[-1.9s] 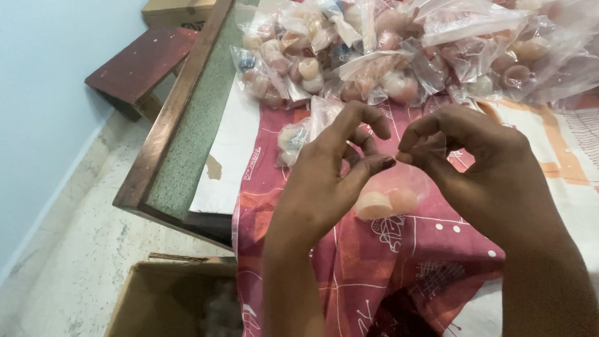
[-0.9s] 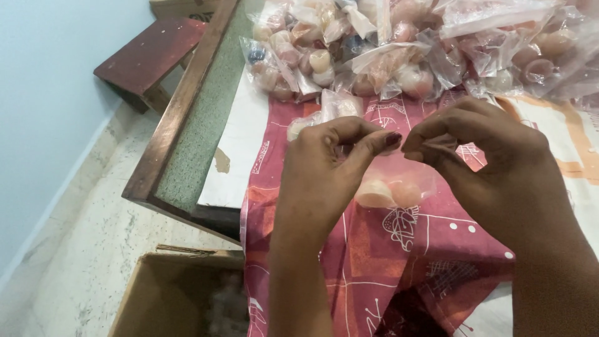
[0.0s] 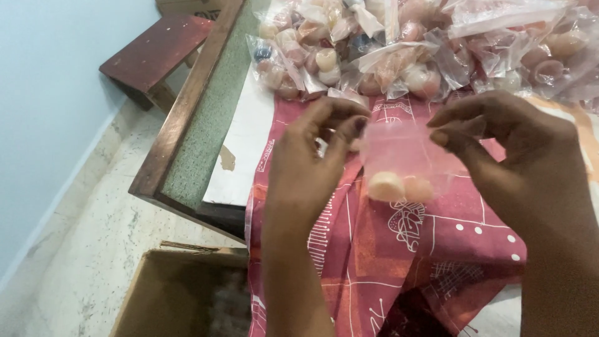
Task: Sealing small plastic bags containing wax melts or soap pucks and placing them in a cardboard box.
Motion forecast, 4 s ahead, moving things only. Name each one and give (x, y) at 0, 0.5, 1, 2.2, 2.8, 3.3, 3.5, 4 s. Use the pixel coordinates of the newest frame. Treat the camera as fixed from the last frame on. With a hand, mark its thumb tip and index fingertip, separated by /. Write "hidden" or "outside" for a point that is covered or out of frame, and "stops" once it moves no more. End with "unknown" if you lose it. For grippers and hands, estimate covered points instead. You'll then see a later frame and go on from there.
clear zip bag for cream and peach pucks: (401, 163) (419, 157) (432, 180) stops
clear bag of pale cream pucks: (348, 107) (348, 107) (357, 122) (431, 147) (390, 149) (400, 142) (405, 132) hidden
left hand: (355, 130)/(363, 122) (353, 131)/(321, 118) (343, 120)/(345, 108) (429, 192)/(436, 121) (396, 171)/(385, 108) (402, 164)/(388, 105) (383, 136)/(365, 76) (329, 110)/(333, 59)
right hand: (432, 147)/(433, 129) (424, 146)/(419, 133) (420, 134)/(413, 115) (451, 106)/(452, 95) (416, 154)/(421, 106) (418, 162)/(423, 99) (404, 145)/(422, 91) (383, 149)/(415, 87)

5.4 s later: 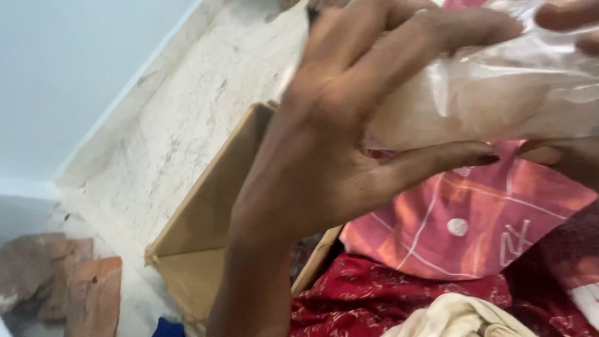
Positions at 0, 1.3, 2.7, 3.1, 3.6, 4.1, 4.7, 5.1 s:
clear bag of pale cream pucks: (487, 94) (313, 194) (356, 215) (355, 216) (364, 213) hidden hidden hidden
zip bag of green and white pucks: (493, 7) (493, 7) (493, 7) (493, 7) (493, 7) (493, 7) outside (467, 1)
left hand: (461, 161)/(448, 54) (293, 206)/(297, 190) (359, 242)/(359, 211) (363, 228)/(354, 210) (363, 212)/(363, 207) (304, 153)/(306, 142) outside (491, 37)/outside
right hand: (497, 139)/(553, 28) (319, 206)/(304, 184) (356, 205)/(348, 196) (356, 202)/(349, 192) (345, 187)/(336, 178) (304, 169)/(292, 158) (544, 1)/outside (552, 34)/(548, 11)

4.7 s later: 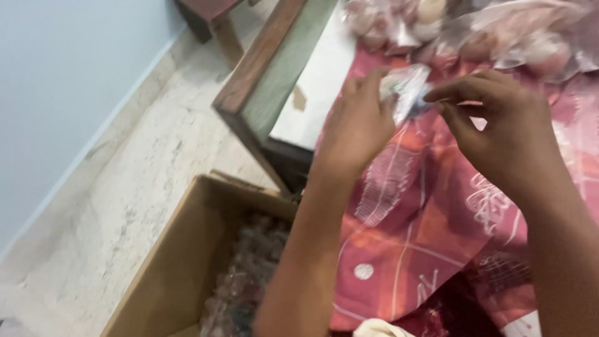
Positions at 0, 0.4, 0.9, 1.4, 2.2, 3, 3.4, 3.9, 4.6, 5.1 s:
clear zip bag for cream and peach pucks: hidden (542, 133) (542, 133) (542, 133) (542, 133) (542, 133) (532, 159) (585, 178) stops
zip bag of green and white pucks: (402, 92) (397, 89) (379, 74) (451, 96) (498, 123) (534, 85) (487, 71) (486, 87) (445, 77) (537, 118)
left hand: (398, 96)/(390, 64) (415, 120)/(387, 64) (388, 91)/(371, 68) (452, 75)/(439, 86) (493, 96)/(492, 96) (536, 85)/(492, 34) (457, 60)/(451, 45) (454, 82)/(471, 42) (429, 48)/(402, 28) (548, 94)/(536, 89)
right hand: (441, 107)/(430, 94) (456, 124)/(450, 106) (448, 134)/(450, 105) (481, 100)/(485, 68) (549, 108)/(540, 98) outside/(596, 99) (531, 171)/(532, 139) outside/(591, 106) (549, 221)/(542, 206) (588, 96)/outside

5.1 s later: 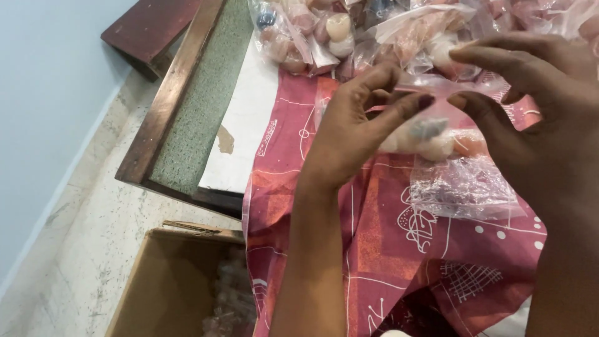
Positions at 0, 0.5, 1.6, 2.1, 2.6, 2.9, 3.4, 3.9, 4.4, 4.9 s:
clear zip bag for cream and peach pucks: (463, 178) (463, 178) (463, 178) (463, 178) (463, 178) (463, 178) (463, 178) (455, 151) (459, 153) (443, 155)
zip bag of green and white pucks: (426, 117) (404, 132) (388, 141) (390, 137) (389, 144) (377, 123) (376, 116) (386, 118) (402, 116) (412, 92)
pair of cream and peach wax pucks: (461, 145) (461, 145) (461, 145) (461, 145) (461, 145) (461, 145) (461, 145) (447, 139) (432, 129) hidden
left hand: (423, 98)/(416, 92) (402, 115)/(386, 118) (386, 113)/(393, 117) (384, 106)/(394, 111) (389, 114)/(380, 114) (357, 79)/(350, 83) (343, 78)/(351, 68) (388, 77)/(400, 65) (452, 156)/(454, 120) (441, 144)/(453, 124)
right hand: (452, 95)/(464, 52) (447, 114)/(445, 110) (403, 117)/(410, 118) (413, 114)/(413, 109) (402, 111)/(394, 117) (415, 130)/(408, 122) (474, 229)/(453, 187) (486, 171)/(473, 162) (462, 146)/(469, 148) (456, 146)/(460, 150)

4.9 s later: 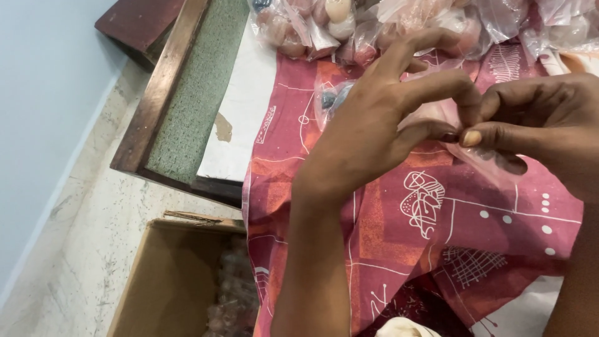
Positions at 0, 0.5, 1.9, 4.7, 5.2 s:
clear zip bag for cream and peach pucks: (468, 139) (453, 135) (445, 144) hidden (560, 103)
zip bag of green and white pucks: (426, 73) (427, 79) (436, 77) (392, 112) (390, 121)
left hand: (456, 128)/(470, 106) (451, 142)/(446, 130) (454, 125)/(469, 103) (398, 127)/(396, 115) (396, 144)/(397, 123)
right hand: (468, 132)/(473, 136) (476, 111)/(480, 105) (462, 139)/(478, 119) unknown

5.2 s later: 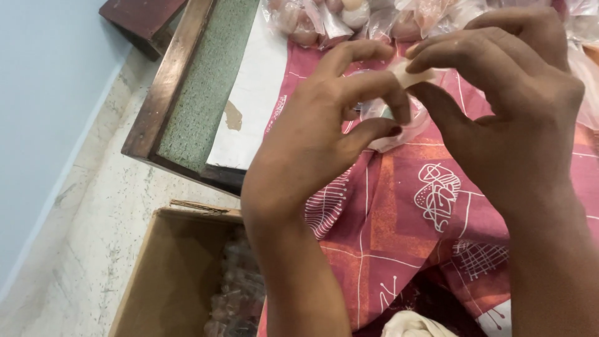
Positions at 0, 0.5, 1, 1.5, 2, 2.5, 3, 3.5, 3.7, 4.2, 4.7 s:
clear zip bag for cream and peach pucks: (585, 94) (560, 124) (539, 148) stops
zip bag of green and white pucks: (398, 112) (401, 102) (398, 119) (406, 106) (415, 109) (431, 154) (436, 137) (442, 128) (443, 121) (440, 127) (434, 132)
pair of cream and peach wax pucks: (414, 73) (388, 115) (391, 130) (392, 107) (403, 104) (416, 160) (413, 141) (426, 133) (427, 126) (430, 134) (419, 138)
left hand: (404, 137)/(406, 114) (375, 115)/(371, 100) (406, 157)/(393, 76) (383, 127)/(384, 85) (404, 119)/(391, 80) (421, 138)/(413, 132) (420, 120)/(414, 104) (433, 110)/(419, 92) (431, 103)/(424, 86) (436, 110)/(435, 90) (428, 114)/(417, 91)
right hand: (443, 96)/(437, 79) (473, 88)/(409, 92) (458, 102)/(428, 98) (425, 141)/(421, 89) (420, 125)/(456, 96) (465, 160)/(479, 133) (469, 123)/(467, 110) (484, 107)/(479, 75) (483, 103)/(486, 86) (459, 112)/(466, 86) (463, 113)/(464, 93)

